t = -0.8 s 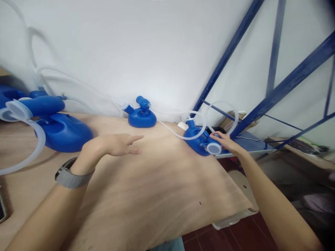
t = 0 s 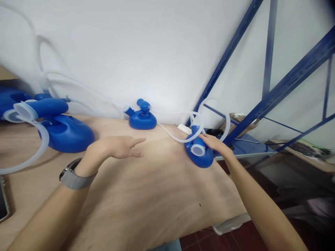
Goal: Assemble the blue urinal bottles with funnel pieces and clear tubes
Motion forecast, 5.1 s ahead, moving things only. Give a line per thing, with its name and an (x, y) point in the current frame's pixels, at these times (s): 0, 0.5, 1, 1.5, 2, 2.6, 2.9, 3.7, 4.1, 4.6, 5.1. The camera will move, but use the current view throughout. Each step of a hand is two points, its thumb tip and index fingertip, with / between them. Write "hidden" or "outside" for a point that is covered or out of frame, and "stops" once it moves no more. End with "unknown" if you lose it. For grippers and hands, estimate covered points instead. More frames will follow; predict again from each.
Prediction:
blue funnel piece with handle: (198, 145) (176, 169) (136, 148) (143, 157) (143, 163) (137, 166) (135, 169) (142, 164) (139, 164) (149, 156) (146, 162)
blue urinal bottle: (199, 153) (193, 172) (193, 165) stops
clear corrugated tube: (222, 108) (229, 104) (209, 131) (233, 217) (239, 219) (251, 194) (252, 209) (260, 228) (262, 217) (260, 200) (255, 194)
clear plastic cap with tab: (197, 150) (166, 182) (123, 157) (134, 159) (132, 164) (123, 170) (120, 170) (130, 157) (126, 159) (113, 151) (119, 155)
white plastic ring: hidden hidden hidden hidden hidden hidden hidden hidden hidden (137, 151) (133, 160)
left hand: (144, 154)/(144, 138) (170, 174)/(171, 157) (124, 143)/(127, 146) (131, 161)/(136, 158) (134, 160)/(134, 166) (127, 149)/(122, 162) (122, 147)/(116, 154) (133, 160)/(129, 148) (127, 157)/(129, 151) (115, 149)/(108, 143) (135, 164)/(130, 166)
right hand: (196, 134)/(197, 138) (179, 149)/(187, 157) (152, 146)/(150, 140) (139, 163)/(142, 148) (135, 169)/(138, 154) (131, 177)/(135, 161) (130, 181)/(131, 163) (137, 172)/(138, 154) (135, 172)/(136, 154) (143, 163)/(146, 148) (139, 173)/(141, 153)

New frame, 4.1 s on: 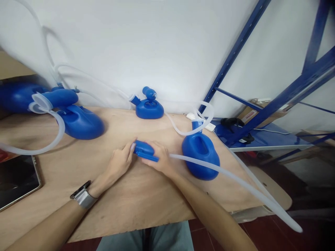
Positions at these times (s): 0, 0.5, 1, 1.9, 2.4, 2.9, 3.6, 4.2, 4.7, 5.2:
blue funnel piece with handle: (144, 151) (154, 144) (152, 149) (153, 146) (153, 146) (153, 147) (149, 150) (136, 140) (136, 143) (147, 149)
clear corrugated tube: (283, 215) (284, 196) (277, 189) (269, 193) (268, 192) (270, 197) (270, 184) (259, 160) (256, 172) (254, 174)
clear plastic cap with tab: (133, 146) (122, 139) (125, 142) stops
white plastic ring: hidden (143, 139) (139, 147) hidden hidden (143, 212) (140, 176) (139, 154) stops
left hand: (133, 144)/(135, 139) (122, 137)/(117, 131) (141, 151)/(136, 152) (145, 157)/(147, 155) outside/(151, 249) (128, 222)/(141, 214) (148, 153)/(143, 138) (139, 142)/(129, 136) (137, 147)/(129, 137) (140, 142)/(139, 153)
right hand: (141, 159)/(142, 142) (149, 150)/(151, 136) (145, 160)/(147, 141) (150, 153)/(152, 138) (150, 154)/(152, 137) (151, 154)/(153, 136) (145, 161)/(148, 136) (154, 140)/(152, 142) (158, 139)/(159, 131) (183, 118)/(180, 135)

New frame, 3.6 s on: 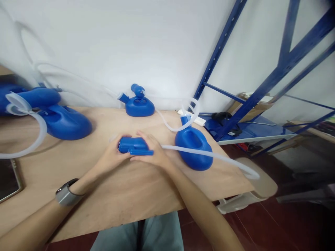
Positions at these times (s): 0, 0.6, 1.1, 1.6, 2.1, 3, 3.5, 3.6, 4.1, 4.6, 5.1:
blue funnel piece with handle: (133, 146) (120, 137) (121, 140) (130, 145) (104, 107) (97, 136) (93, 140) stops
blue urinal bottle: (194, 147) (194, 147) (194, 147) (194, 147) (194, 147) (194, 147) (193, 147) (193, 148) (194, 150) (196, 151) (186, 150)
clear corrugated tube: (249, 171) (239, 149) (237, 160) (234, 162) (215, 136) (231, 160) (231, 160) (231, 160) (238, 166) (236, 166) (224, 154)
white plastic ring: (129, 172) (126, 151) stops
white plastic ring: hidden hidden hidden hidden hidden hidden hidden hidden hidden (178, 124) (168, 128)
left hand: (135, 149)/(130, 135) (124, 139)/(116, 134) (123, 144)/(115, 135) (125, 138)/(126, 150) (109, 114)/(104, 113) (91, 142)/(89, 129) (134, 139)/(143, 129) (160, 139)/(171, 133) (183, 120)/(187, 119) (169, 109)/(169, 108) (170, 130)/(162, 133)
right hand: (132, 157)/(134, 133) (140, 137)/(140, 139) (144, 135)/(146, 128) (168, 112)/(165, 130) (138, 74)/(143, 82) (197, 114)/(197, 111) (187, 135)/(184, 122) (188, 135)/(185, 124) (187, 137)/(184, 124) (187, 142)/(183, 130) (178, 148)/(170, 134)

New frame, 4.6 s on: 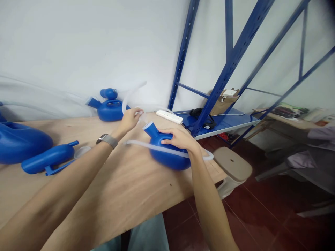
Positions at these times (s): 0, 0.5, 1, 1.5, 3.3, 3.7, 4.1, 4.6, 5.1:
blue funnel piece with handle: (50, 159) (50, 159) (50, 159) (50, 159) (50, 159) (59, 157) (26, 149) (46, 159) (67, 158)
blue urinal bottle: (170, 150) (160, 151) (150, 154) (158, 150) stops
clear corrugated tube: (207, 158) (196, 149) (196, 149) (196, 149) hidden (194, 144) stops
white plastic ring: (148, 125) (128, 131) (69, 144) (51, 163) (45, 174) (40, 175) stops
left hand: (141, 111)/(142, 111) (137, 133)/(133, 137) (116, 135)/(100, 146) (76, 160)/(73, 164) (81, 165)/(83, 165) (61, 160)/(48, 145) (33, 149)/(12, 135) (54, 159)/(43, 143) (71, 162)/(74, 147)
right hand: (161, 143)/(156, 131) (150, 150)/(142, 136) (141, 158)/(135, 146) (171, 147)/(169, 135) unknown

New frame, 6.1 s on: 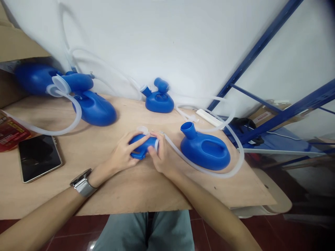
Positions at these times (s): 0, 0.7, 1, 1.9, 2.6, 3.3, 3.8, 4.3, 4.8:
blue funnel piece with handle: (143, 146) (129, 128) (126, 132) (129, 137) (129, 137) (133, 136) (132, 134) (146, 147) (147, 146)
blue urinal bottle: (205, 150) (205, 150) (205, 150) (205, 150) (206, 152) (201, 145) stops
clear plastic cap with tab: (142, 130) (142, 130) (142, 130) (142, 130) (142, 130) (142, 130) (149, 131) (160, 141) (161, 140)
white plastic ring: (157, 145) (142, 123) (138, 130) (145, 135) (145, 135) (143, 135) (144, 128) (161, 143) (160, 140)
white plastic ring: (139, 145) (139, 145) (146, 146) (197, 126) (193, 132) (183, 119) stops
left hand: (141, 150)/(150, 135) (131, 135)/(132, 119) (132, 138)/(129, 125) (194, 127)/(192, 120) (196, 136)/(200, 123) (138, 139)/(133, 119) (137, 136)/(134, 127) (148, 148)/(149, 138) (148, 146)/(147, 138)
right hand: (149, 146)/(150, 134) (142, 145)/(150, 130) (145, 149)/(145, 149) (205, 141)/(207, 137) (204, 144)/(205, 137) (196, 135)/(201, 120) (152, 132)/(150, 131) (160, 128)/(160, 122) (168, 124)/(166, 118)

